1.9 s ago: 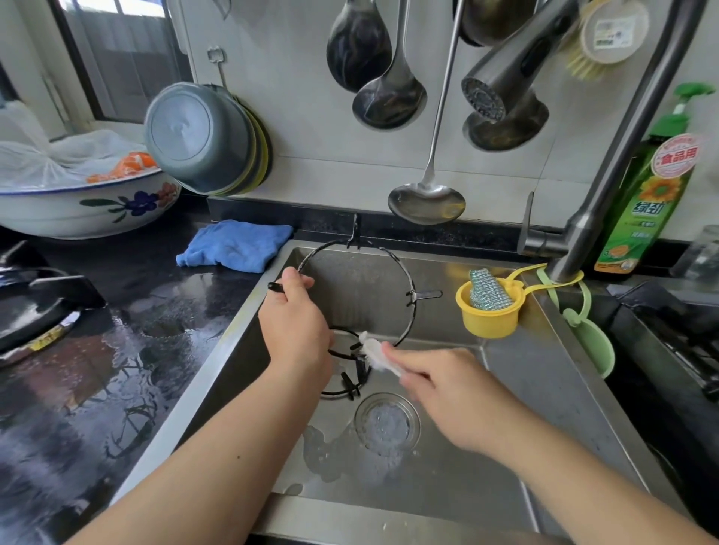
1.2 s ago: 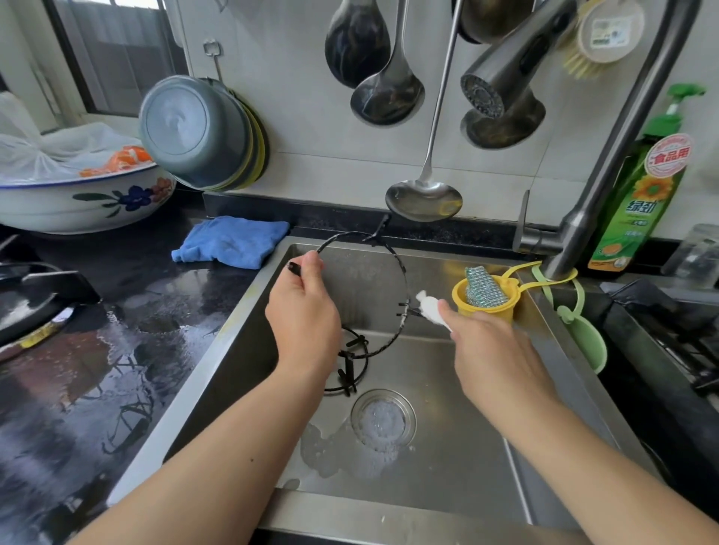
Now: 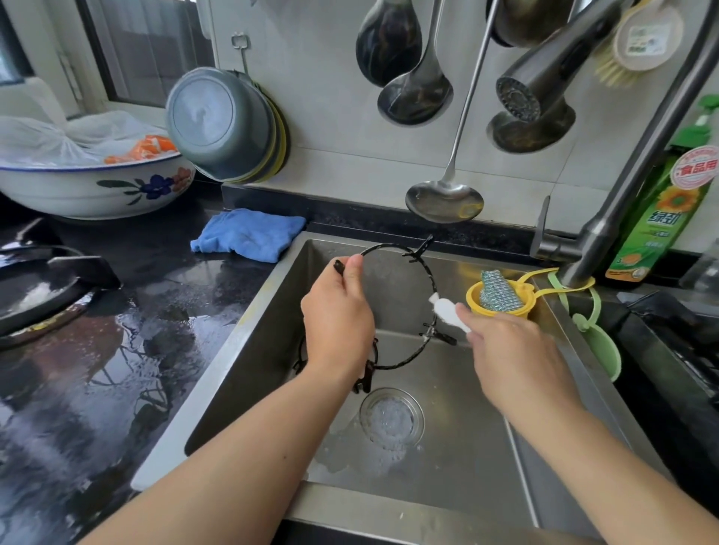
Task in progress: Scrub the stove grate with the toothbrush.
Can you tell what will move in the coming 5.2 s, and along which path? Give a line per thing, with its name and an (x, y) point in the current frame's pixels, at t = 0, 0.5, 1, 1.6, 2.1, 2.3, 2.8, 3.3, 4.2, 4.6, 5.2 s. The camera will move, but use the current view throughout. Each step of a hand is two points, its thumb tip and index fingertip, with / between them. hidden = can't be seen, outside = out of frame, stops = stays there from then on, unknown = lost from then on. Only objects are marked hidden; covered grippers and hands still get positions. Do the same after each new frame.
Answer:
black ring-shaped stove grate: (382, 307) (404, 317) (404, 315) (361, 296) (379, 329) (411, 359) (412, 358) (414, 360) (418, 368) (415, 341) (443, 340)
white toothbrush: (454, 317) (437, 344) (427, 347) (474, 331) (495, 293) (465, 293) (464, 292) (448, 319) (469, 333) (490, 316) (524, 319)
left hand: (351, 253)/(365, 280) (402, 264)/(403, 277) (405, 264)/(402, 271) (307, 248)/(329, 265) (336, 266)/(353, 288) (371, 286)/(382, 312) (364, 290)/(378, 316) (373, 289)/(385, 314) (429, 352)/(436, 345) (437, 345)/(442, 328) (404, 292)/(421, 289)
right hand: (472, 329)/(451, 294) (470, 349)/(435, 315) (466, 360)/(420, 324) (492, 337)/(472, 311) (511, 310)/(502, 277) (484, 309)/(473, 275) (485, 311)/(471, 283) (467, 322)/(456, 300) (443, 336)/(441, 367) (462, 320)/(458, 334) (500, 304)/(480, 323)

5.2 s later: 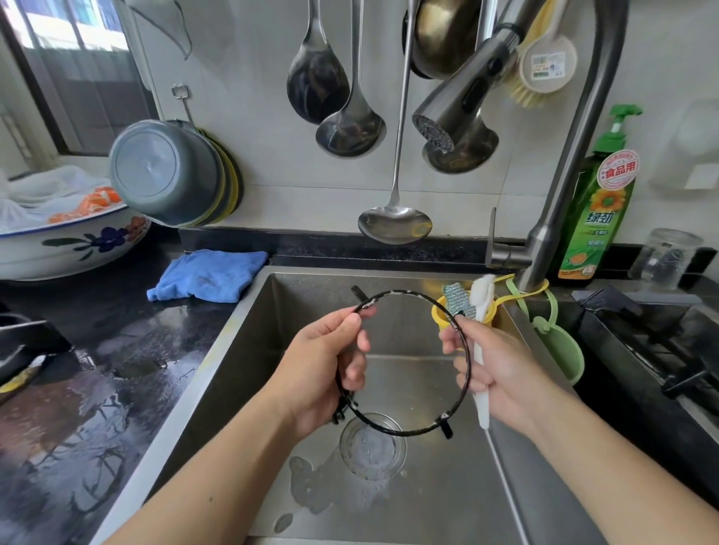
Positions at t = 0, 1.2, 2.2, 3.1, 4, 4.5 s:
black ring-shaped stove grate: (404, 362) (378, 390) (384, 403) (391, 365) (392, 367) (383, 355)
white toothbrush: (480, 331) (392, 325) (393, 324) (436, 319) stops
left hand: (359, 319)/(377, 314) (370, 338)/(388, 327) (378, 337)/(390, 326) (355, 323)/(365, 319) (363, 326)/(363, 330) (346, 316)/(365, 308)
right hand: (456, 318)/(439, 340) (420, 335)/(392, 308) (417, 337)/(391, 303) (447, 333)/(437, 286) (436, 340)/(436, 289) (442, 334)/(432, 308)

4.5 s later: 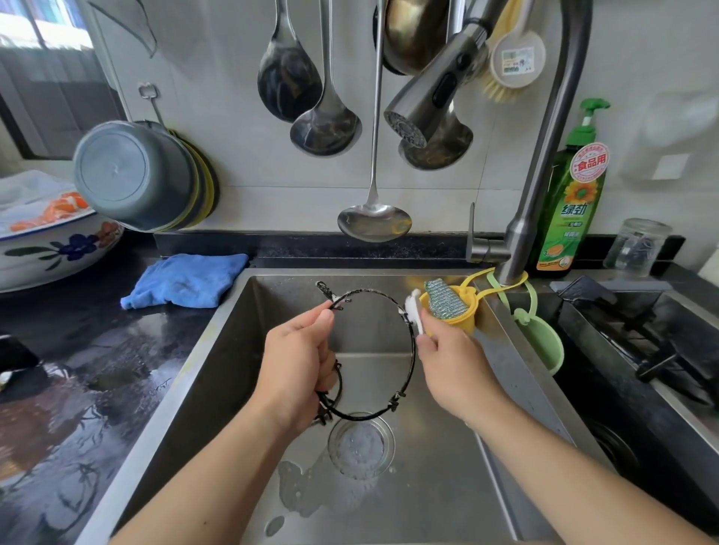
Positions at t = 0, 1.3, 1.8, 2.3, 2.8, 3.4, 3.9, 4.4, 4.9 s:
black ring-shaped stove grate: (366, 354) (361, 392) (354, 404) (358, 398) (348, 385) (365, 404) (360, 381) (362, 376) (366, 368)
white toothbrush: (417, 318) (394, 321) (383, 341) (384, 325) (396, 320) (387, 316) (378, 322) (377, 319) (409, 315)
left hand: (327, 317)/(346, 307) (359, 340)/(368, 348) (358, 341)/(373, 346) (363, 339)/(378, 339) (354, 331)/(365, 326) (371, 341)/(386, 342) (357, 327)/(379, 325) (356, 326)/(377, 318) (350, 321)/(372, 309)
right hand: (425, 331)/(414, 305) (407, 333)/(397, 342) (397, 345)/(414, 371) (394, 332)/(404, 360) (407, 329)/(422, 362) (396, 324)/(415, 354) (387, 332)/(391, 365) (386, 329)/(392, 359) (412, 327)/(409, 352)

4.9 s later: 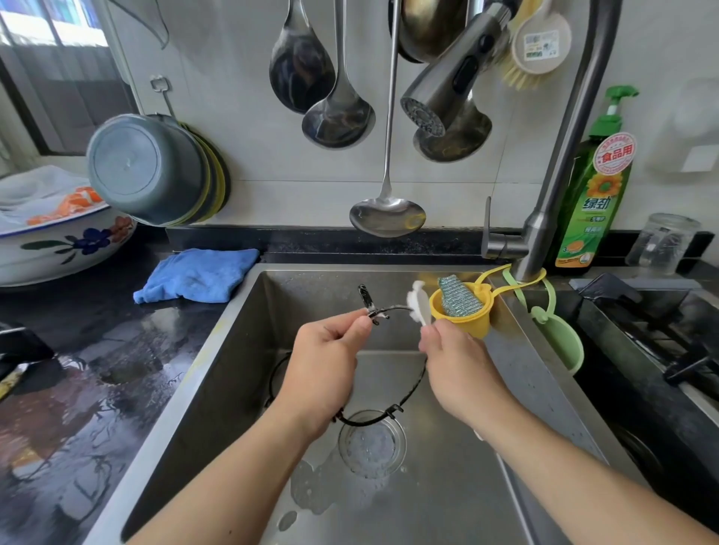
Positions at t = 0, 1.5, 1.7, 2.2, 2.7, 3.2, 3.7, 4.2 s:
black ring-shaped stove grate: (380, 365) (371, 345) (370, 334) (392, 350) (375, 390) (367, 400) (376, 401) (370, 386)
white toothbrush: (424, 311) (434, 319) (454, 312) (427, 315) (416, 299) (394, 343) (396, 330) (399, 323)
left hand: (363, 317)/(386, 305) (338, 305)/(362, 306) (316, 302)/(335, 296) (342, 325)/(344, 299) (371, 336)/(385, 335) (377, 347)/(388, 366) (378, 340)/(387, 362) (373, 330)/(388, 337)
right hand: (427, 323)/(423, 349) (439, 326)/(432, 348) (441, 311)/(433, 325) (416, 335)/(421, 355) (429, 307)/(414, 329) (406, 343)/(431, 369) (406, 330)/(434, 364) (410, 325)/(431, 364)

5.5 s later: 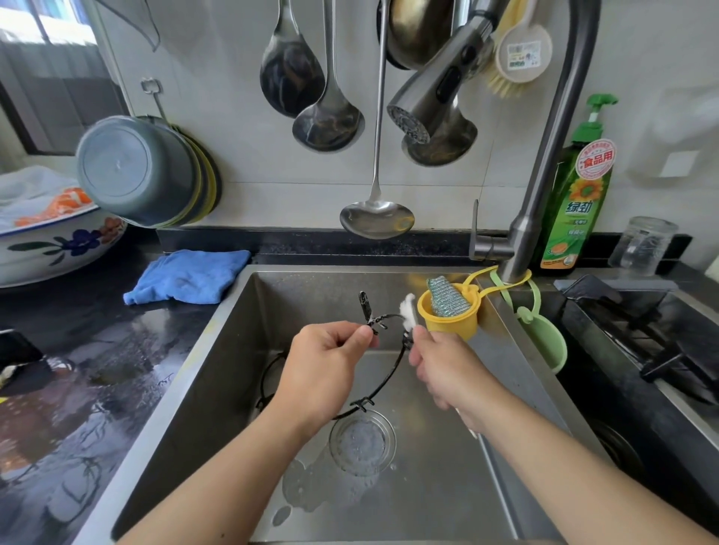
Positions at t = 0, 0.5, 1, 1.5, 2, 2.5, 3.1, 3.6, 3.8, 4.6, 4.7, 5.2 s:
black ring-shaped stove grate: (362, 367) (368, 364) (367, 356) (383, 350) (365, 392) (355, 392) (356, 378) (349, 376) (358, 375) (366, 373) (369, 372) (370, 361)
white toothbrush: (415, 321) (420, 329) (431, 310) (412, 318) (413, 293) (380, 339) (375, 330) (372, 338) (372, 335) (391, 313) (375, 316) (398, 310)
left hand: (364, 323)/(374, 349) (368, 323)/(376, 349) (340, 309)/(354, 332) (321, 330)/(318, 298) (349, 332)/(363, 345) (358, 344)/(375, 357) (354, 334)/(377, 340) (346, 332)/(359, 348) (346, 329)/(363, 342) (353, 327)/(366, 345) (356, 329)/(360, 345) (348, 322)/(353, 339)
right hand: (419, 325)/(412, 361) (425, 331)/(418, 363) (437, 314)/(426, 345) (404, 335)/(409, 357) (421, 304)/(407, 323) (391, 342)/(417, 372) (384, 333)/(410, 367) (380, 340)/(407, 379) (380, 336)/(404, 376) (398, 323)/(402, 357) (389, 324)/(396, 358) (405, 321)/(403, 352)

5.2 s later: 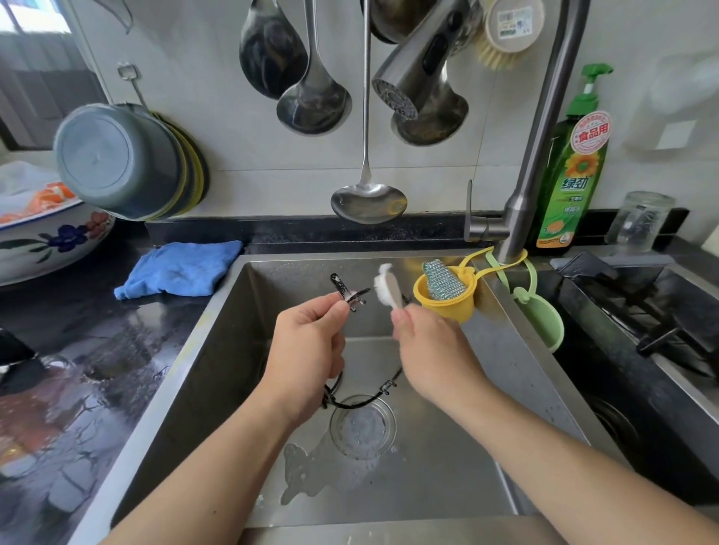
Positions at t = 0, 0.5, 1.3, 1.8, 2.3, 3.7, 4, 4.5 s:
black ring-shaped stove grate: (365, 346) (362, 342) (360, 336) (354, 328) (371, 349) (360, 349) (325, 357) (329, 371)
white toothbrush: (392, 294) (409, 301) (409, 292) (428, 315) (393, 300) (410, 311) (436, 289) (431, 253)
left hand: (342, 308)/(347, 325) (348, 310)/(349, 332) (343, 304)/(338, 330) (303, 300)/(303, 293) (341, 314)/(349, 301) (330, 301)/(348, 305) (297, 304)/(311, 305) (295, 318)/(310, 323)
right hand: (399, 305)/(398, 336) (415, 307)/(410, 335) (413, 301)/(410, 332) (414, 307)/(404, 313) (394, 321)/(402, 337) (416, 316)/(420, 346) (435, 299)/(432, 323) (426, 248)/(428, 255)

